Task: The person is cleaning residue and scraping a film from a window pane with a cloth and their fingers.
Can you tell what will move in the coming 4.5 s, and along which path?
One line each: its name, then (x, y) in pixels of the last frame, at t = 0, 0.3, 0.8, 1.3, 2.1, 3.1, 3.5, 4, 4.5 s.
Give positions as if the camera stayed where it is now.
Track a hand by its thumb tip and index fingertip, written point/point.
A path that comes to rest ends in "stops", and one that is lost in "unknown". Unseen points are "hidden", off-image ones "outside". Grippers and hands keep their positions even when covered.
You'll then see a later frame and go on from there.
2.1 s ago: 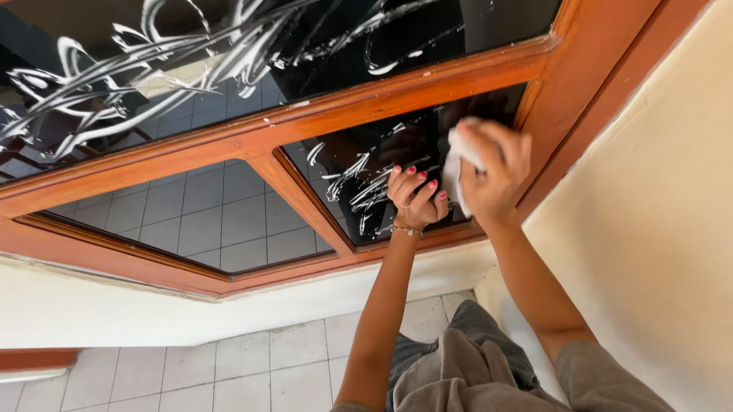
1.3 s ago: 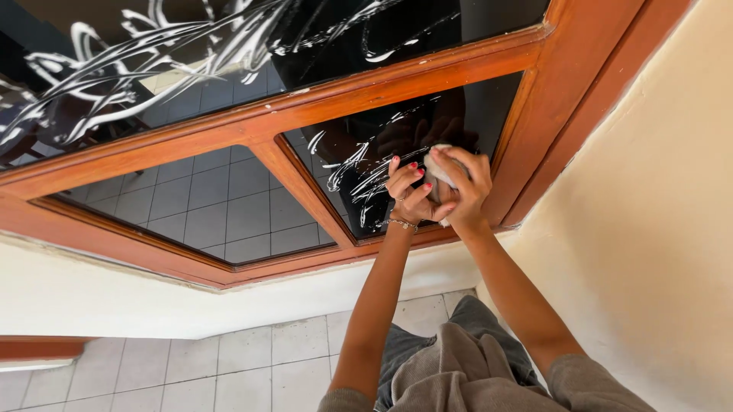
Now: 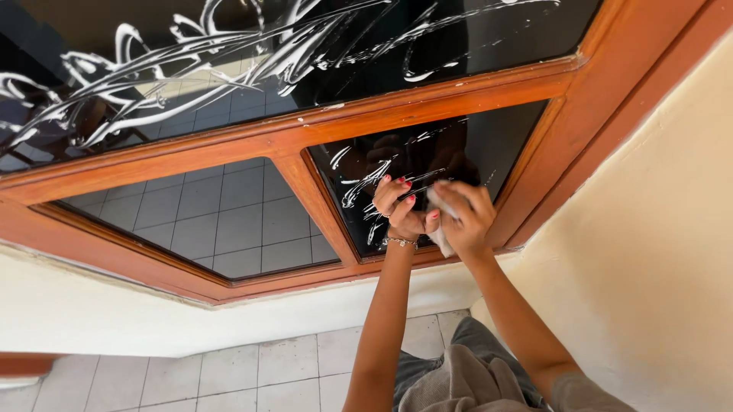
white cloth: (440, 215) (435, 209) (436, 206) (443, 211) (430, 169) (425, 173) (417, 164) (406, 174) (410, 167)
left hand: (436, 210)/(411, 199) (436, 209)/(413, 195) (431, 206)/(413, 193) (431, 198)/(418, 193) (412, 183)/(418, 186) (402, 173)/(394, 167) (404, 185)/(383, 181) (393, 193)/(379, 180) (400, 189)/(381, 182)
right hand: (442, 196)/(437, 185) (440, 193)/(438, 180) (441, 188)/(439, 177) (449, 191)/(444, 178) (436, 159)/(432, 147) (429, 155)/(429, 138) (418, 147)/(423, 133) (402, 162)/(409, 159) (406, 151)/(417, 151)

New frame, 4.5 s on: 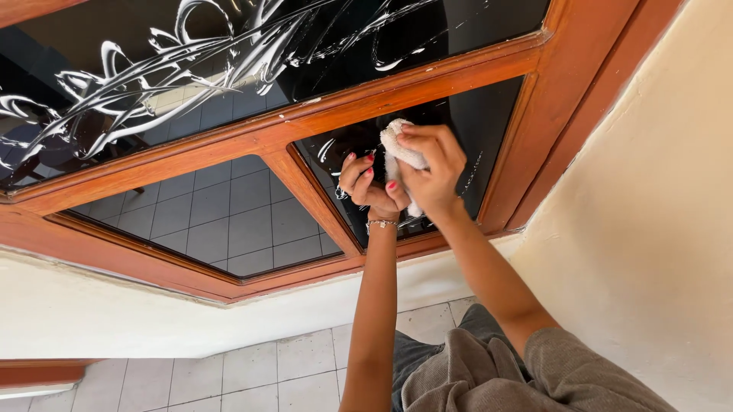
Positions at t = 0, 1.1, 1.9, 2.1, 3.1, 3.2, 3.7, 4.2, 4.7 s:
white cloth: (397, 156) (429, 152) (444, 152) (412, 163) (374, 203) (383, 201) stops
left hand: (390, 178)/(371, 172) (400, 183)/(378, 176) (395, 182)/(377, 175) (396, 182)/(377, 176) (335, 188)/(322, 189) (335, 189)/(330, 190) stops
right hand: (393, 141)/(403, 140) (436, 124)/(441, 111) (438, 130)/(433, 116) (426, 131)/(428, 118) (366, 180)/(357, 175) (370, 178)/(360, 168) (371, 180)/(360, 170) (378, 175)/(365, 161) (384, 171)/(376, 157)

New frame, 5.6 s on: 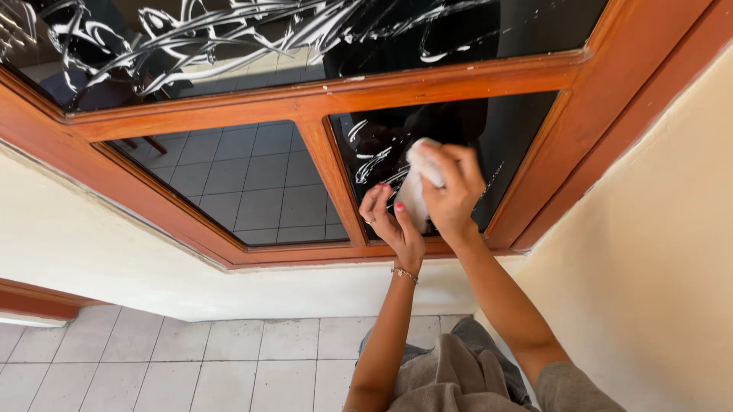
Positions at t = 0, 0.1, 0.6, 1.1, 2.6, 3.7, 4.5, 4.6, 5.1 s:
white cloth: (417, 181) (416, 159) (402, 157) (391, 165) (394, 166) (403, 175) (379, 174) (384, 184) (379, 188)
left hand: (396, 203)/(386, 185) (401, 199)/(395, 178) (405, 151)/(384, 137) (413, 146)/(399, 136) (407, 146)/(396, 136) (434, 161)/(422, 150) (382, 154)/(372, 141) (391, 165)/(382, 156) (389, 171)/(380, 162)
right hand: (414, 168)/(414, 147) (419, 152)/(430, 136) (428, 152)/(414, 126) (429, 159)/(421, 160) (453, 151)/(446, 155) (455, 153)/(445, 156) stops

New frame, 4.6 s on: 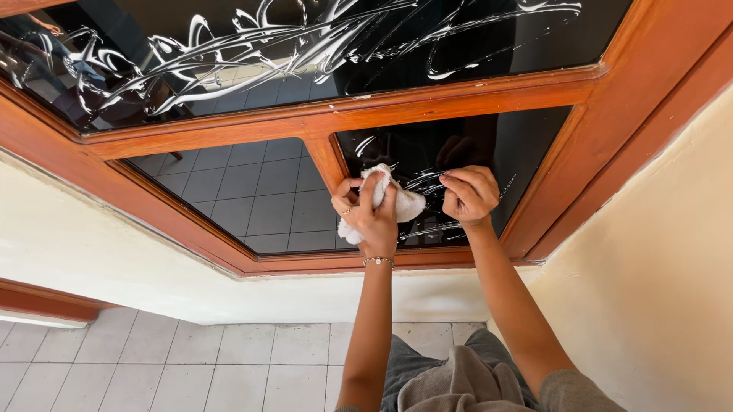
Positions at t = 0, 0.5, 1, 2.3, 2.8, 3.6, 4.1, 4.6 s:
white cloth: (385, 201) (381, 205) (378, 203) (371, 182) (371, 178) (376, 195) stops
left hand: (392, 182)/(383, 174) (391, 188)/(381, 180) (387, 186)/(379, 179) (380, 155)/(369, 147) (382, 157)/(372, 148) (385, 172)/(373, 167) (383, 178)/(369, 173) (386, 178)/(370, 172)
right hand: (453, 174)/(443, 177) (452, 175)/(442, 177) (452, 178)/(441, 177) (442, 158)/(429, 161) (428, 158)/(413, 160) (424, 161)/(412, 163) stops

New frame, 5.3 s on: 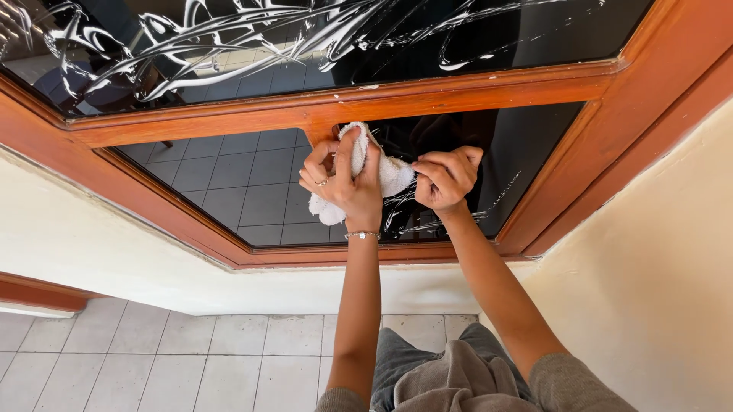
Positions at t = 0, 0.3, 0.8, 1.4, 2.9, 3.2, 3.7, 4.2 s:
white cloth: (364, 169) (371, 191) (372, 190) (366, 178) (368, 167) (376, 184) (376, 176) (385, 199)
left hand: (372, 142)/(357, 134) (375, 167)/(362, 162) (376, 165)/(361, 159) (374, 151)/(359, 145) (381, 136)/(367, 129) (395, 159)/(379, 152) (391, 149)/(376, 141) (405, 174)/(392, 165)

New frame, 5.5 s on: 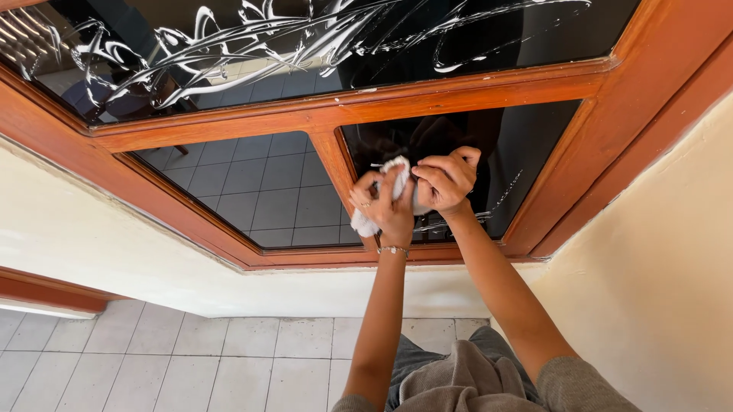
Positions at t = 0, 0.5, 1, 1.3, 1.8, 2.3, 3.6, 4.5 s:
white cloth: (392, 195) (389, 194) (380, 199) (378, 196) (378, 190) (381, 197) (377, 203) (377, 207)
left hand: (415, 173)/(401, 165) (416, 174)/(403, 168) (398, 176)/(385, 170) (399, 175)/(383, 167) (398, 168)/(384, 160) (399, 177)/(385, 170) (388, 181)/(378, 176) (382, 184)/(372, 179)

